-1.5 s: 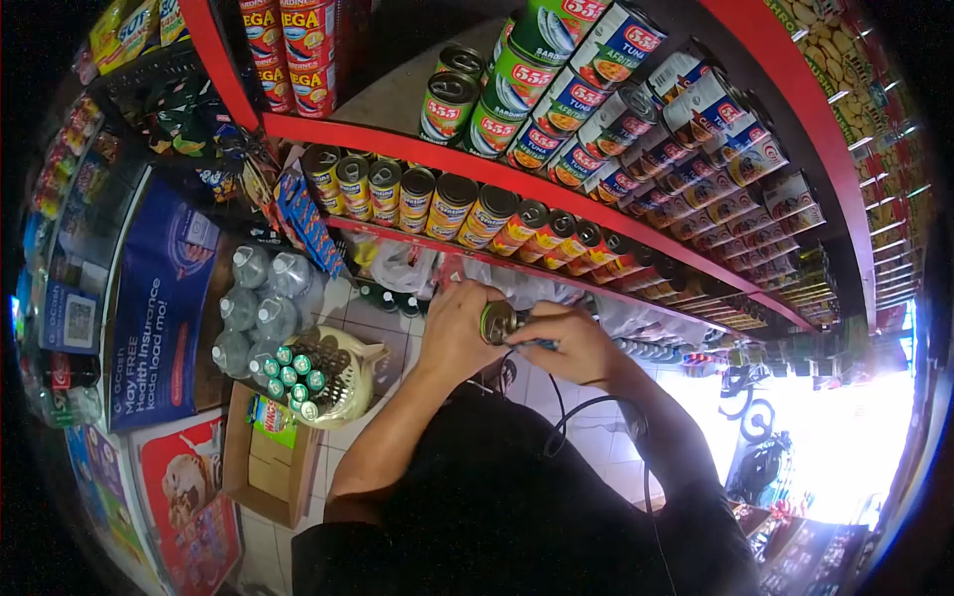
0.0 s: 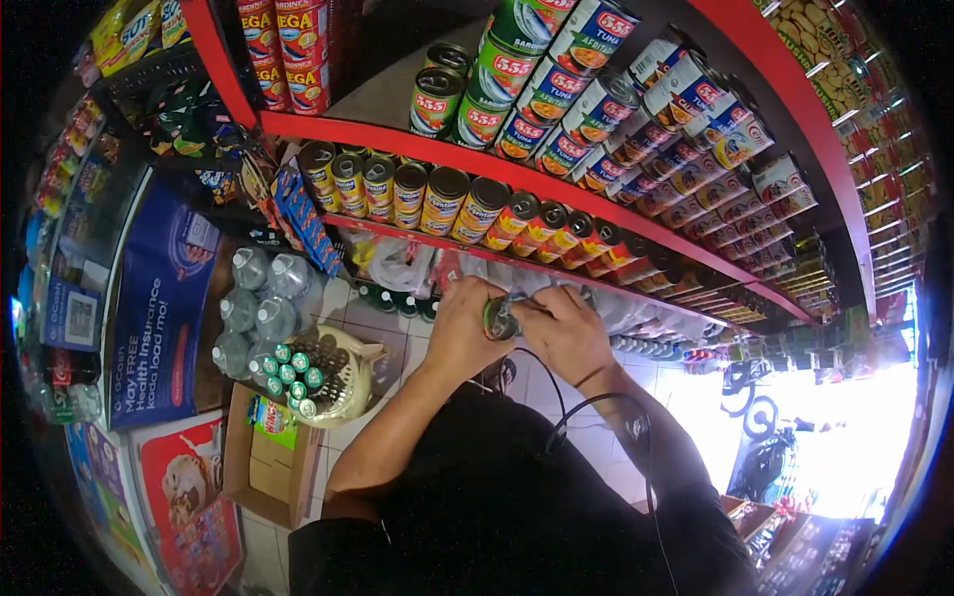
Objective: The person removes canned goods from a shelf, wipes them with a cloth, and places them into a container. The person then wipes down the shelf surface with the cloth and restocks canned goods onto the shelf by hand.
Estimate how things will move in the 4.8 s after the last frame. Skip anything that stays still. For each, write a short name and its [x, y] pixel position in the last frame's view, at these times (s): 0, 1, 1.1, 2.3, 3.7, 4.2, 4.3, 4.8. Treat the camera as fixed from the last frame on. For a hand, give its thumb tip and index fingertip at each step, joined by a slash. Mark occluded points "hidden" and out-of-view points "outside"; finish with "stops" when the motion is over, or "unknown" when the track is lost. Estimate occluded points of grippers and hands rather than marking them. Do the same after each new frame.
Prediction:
blue-grey wiping cloth: [516, 308] [501, 317] [500, 318] hidden hidden hidden hidden [488, 322]
green 555 sardine can: [498, 317] [469, 301] [468, 303] [344, 417] hidden hidden [324, 394] [324, 394]
green 555 sardine can: [434, 103] [434, 103] [434, 103] [434, 103] [436, 99] [403, 206] [443, 264] [470, 314]
left hand: [508, 331]/[501, 295] [441, 279]/[475, 285] [437, 280]/[468, 287] [334, 414]/[344, 417] [437, 115]/[400, 65] [442, 213]/[396, 176] [472, 279]/[443, 245] [485, 323]/[469, 299]
right hand: [527, 328]/[518, 313] [496, 329]/[499, 315] [497, 326]/[499, 313] [576, 358]/[583, 354] [592, 382]/[591, 388] [574, 348]/[576, 345] [561, 321]/[565, 316] [490, 334]/[483, 321]

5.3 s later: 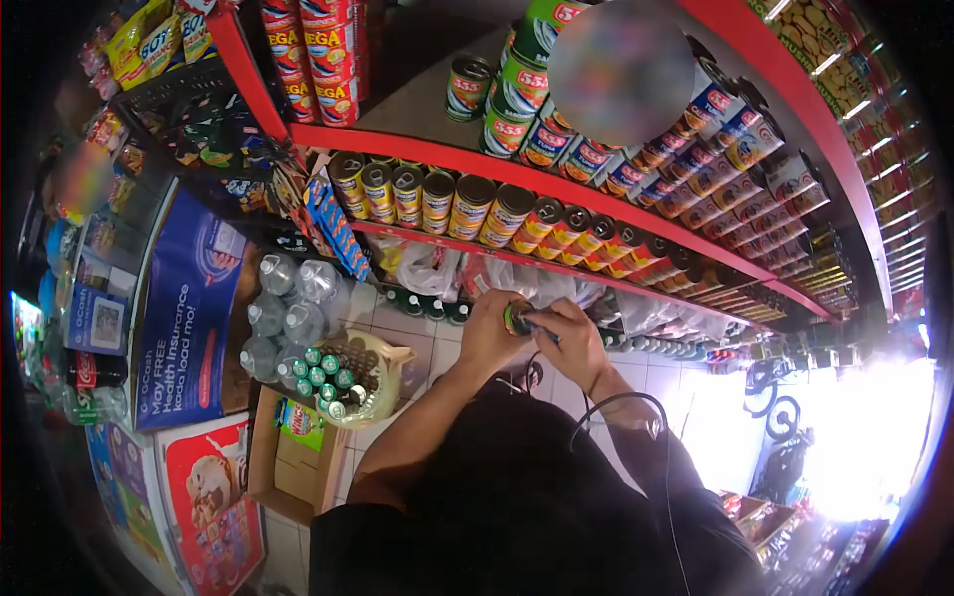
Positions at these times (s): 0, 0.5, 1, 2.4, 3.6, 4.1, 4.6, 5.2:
blue-grey wiping cloth: [535, 323] [518, 326] [525, 318] [543, 299] hidden hidden [593, 314] [554, 267]
green 555 sardine can: [517, 317] [506, 320] [507, 318] [527, 300] hidden hidden hidden hidden
green 555 sardine can: [468, 88] [468, 88] [468, 88] [468, 88] [468, 88] [468, 88] [465, 86] [509, 292]
left hand: [530, 330]/[520, 301] [515, 327]/[505, 304] [516, 320]/[508, 299] [496, 285]/[504, 291] [355, 379]/[352, 394] [401, 344]/[394, 335] [477, 106]/[462, 69] [524, 303]/[506, 265]
right hand: [540, 333]/[532, 316] [521, 341]/[515, 328] [535, 330]/[527, 320] [532, 305]/[534, 292] [627, 374]/[632, 378] [618, 380]/[620, 389] [581, 316]/[586, 308] [551, 288]/[554, 265]

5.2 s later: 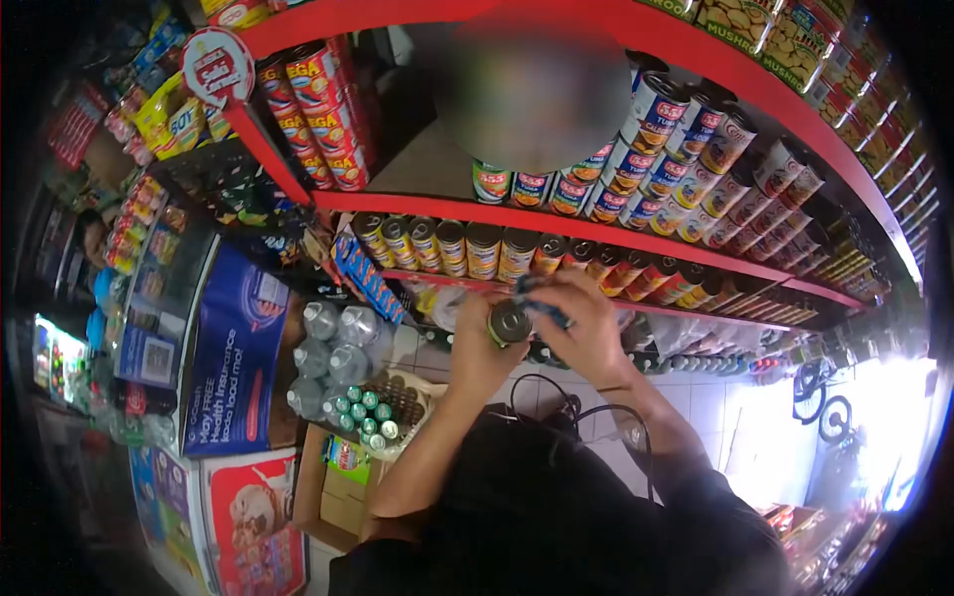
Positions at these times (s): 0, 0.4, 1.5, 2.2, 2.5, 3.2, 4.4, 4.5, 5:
blue-grey wiping cloth: [537, 298] [559, 346] [565, 339] [531, 335] [532, 344] [525, 336] [568, 311] [581, 302] [559, 312]
green 555 sardine can: [508, 323] [532, 345] [545, 340] [518, 334] [506, 327] [511, 335] [524, 329] [506, 316] [531, 317]
left hand: [522, 333]/[501, 300] [538, 350]/[531, 327] [546, 345]/[546, 319] [515, 337]/[514, 309] [511, 337]/[503, 310] [513, 333]/[507, 313] [528, 324]/[518, 302] [524, 318]/[512, 299] [498, 303]/[522, 293]
right hand: [536, 317]/[536, 295] [559, 365]/[553, 344] [565, 353]/[567, 333] [534, 353]/[529, 330] [534, 351]/[528, 334] [535, 352]/[524, 333] [566, 323]/[560, 303] [578, 306]/[581, 285] [554, 319]/[557, 305]

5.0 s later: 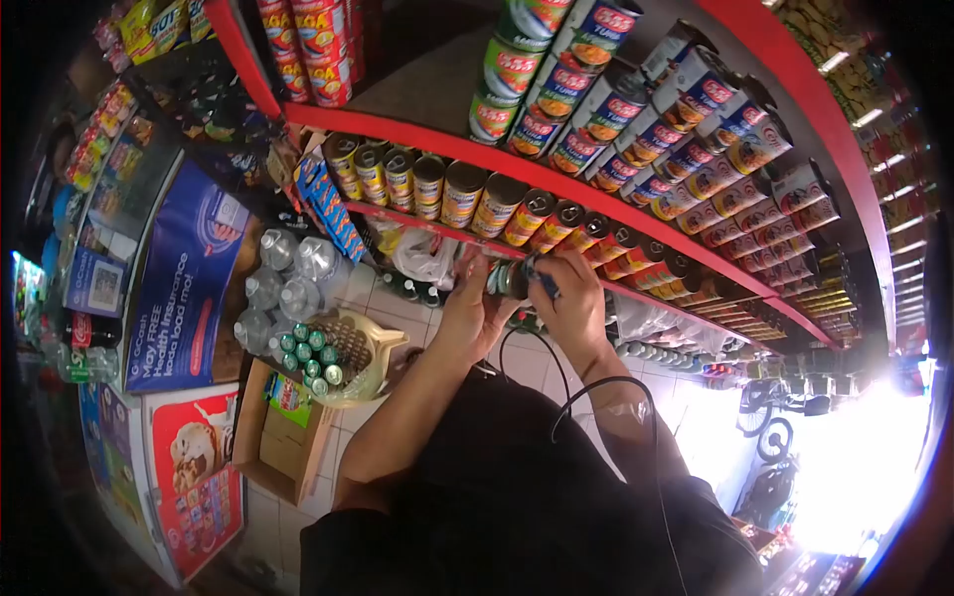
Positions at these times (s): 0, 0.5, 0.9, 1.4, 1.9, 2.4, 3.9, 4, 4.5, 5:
blue-grey wiping cloth: [540, 279] [500, 301] hidden hidden hidden hidden [529, 277] [498, 298] [508, 323] [523, 325]
green 555 sardine can: [505, 277] [431, 289] [345, 384] [367, 381] hidden hidden hidden hidden hidden hidden
green 555 sardine can: [534, 16] [534, 16] [534, 16] [534, 16] [534, 16] [534, 16] [493, 297] [485, 301] [489, 319] [492, 326]
left hand: [472, 256]/[500, 250] [405, 273]/[426, 275] [321, 391]/[335, 387] [362, 378]/[365, 379] [358, 361]/[366, 358] [407, 288]/[412, 282] [509, 313]/[494, 280] [505, 316]/[489, 283] [503, 332]/[495, 301] [509, 345]/[500, 308]
right hand: [532, 285]/[539, 270] [504, 309]/[504, 297] [592, 356]/[596, 369] [609, 361]/[613, 360] [630, 390]/[634, 390] [607, 399]/[611, 400] [532, 293]/[533, 272] [507, 310]/[503, 291] [514, 336]/[509, 320] [525, 342]/[517, 324]

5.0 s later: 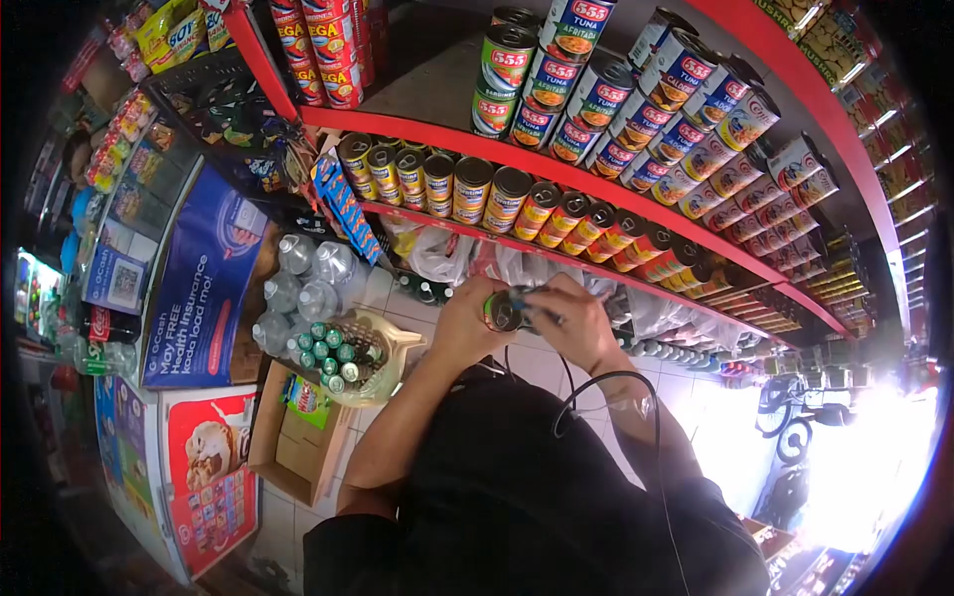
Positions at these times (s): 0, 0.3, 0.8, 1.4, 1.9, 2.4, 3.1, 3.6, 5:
blue-grey wiping cloth: [529, 307] [513, 316] [506, 306] [533, 297] [532, 281] [554, 286] [535, 294] [539, 313] [513, 312]
green 555 sardine can: [501, 311] [503, 319] [497, 308] [504, 298] [522, 290] [526, 278] [520, 296] [515, 303] [472, 297]
left hand: [517, 329]/[507, 292] [512, 335]/[503, 298] [509, 320]/[502, 289] [517, 312]/[511, 279] [529, 303]/[523, 273] [532, 282]/[531, 251] [531, 305]/[527, 274] [525, 312]/[518, 284] [454, 283]/[466, 287]
right hand: [531, 323]/[523, 306] [530, 320]/[518, 303] [519, 323]/[506, 303] [537, 310]/[527, 295] [546, 294]/[538, 281] [560, 293]/[553, 275] [544, 305]/[535, 288] [540, 323]/[537, 311] [512, 313]/[513, 303]

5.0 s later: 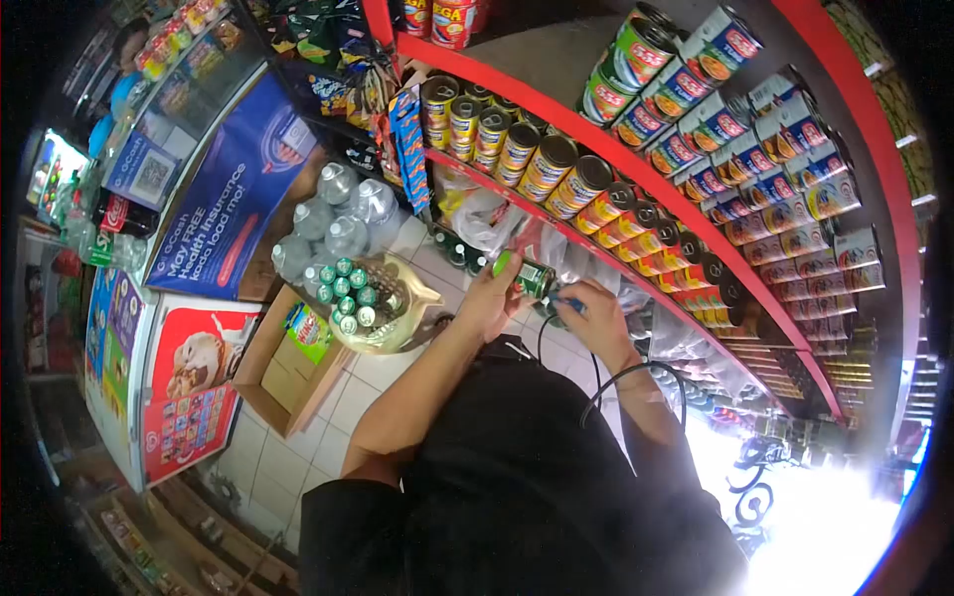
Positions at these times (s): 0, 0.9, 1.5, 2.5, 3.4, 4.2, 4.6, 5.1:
green 555 sardine can: [525, 276] [393, 313] hidden hidden hidden hidden hidden hidden
left hand: [512, 258]/[521, 265] [384, 302]/[394, 304] [388, 281]/[399, 297] [432, 304]/[427, 298] [428, 313]/[413, 303] [402, 301]/[396, 295] stops
right hand: [562, 304]/[566, 293] [652, 392]/[650, 396] [631, 407]/[631, 409] [611, 414]/[611, 420] [614, 420]/[614, 423] [620, 411]/[615, 415] [613, 417]/[610, 419] [602, 408]/[604, 412]

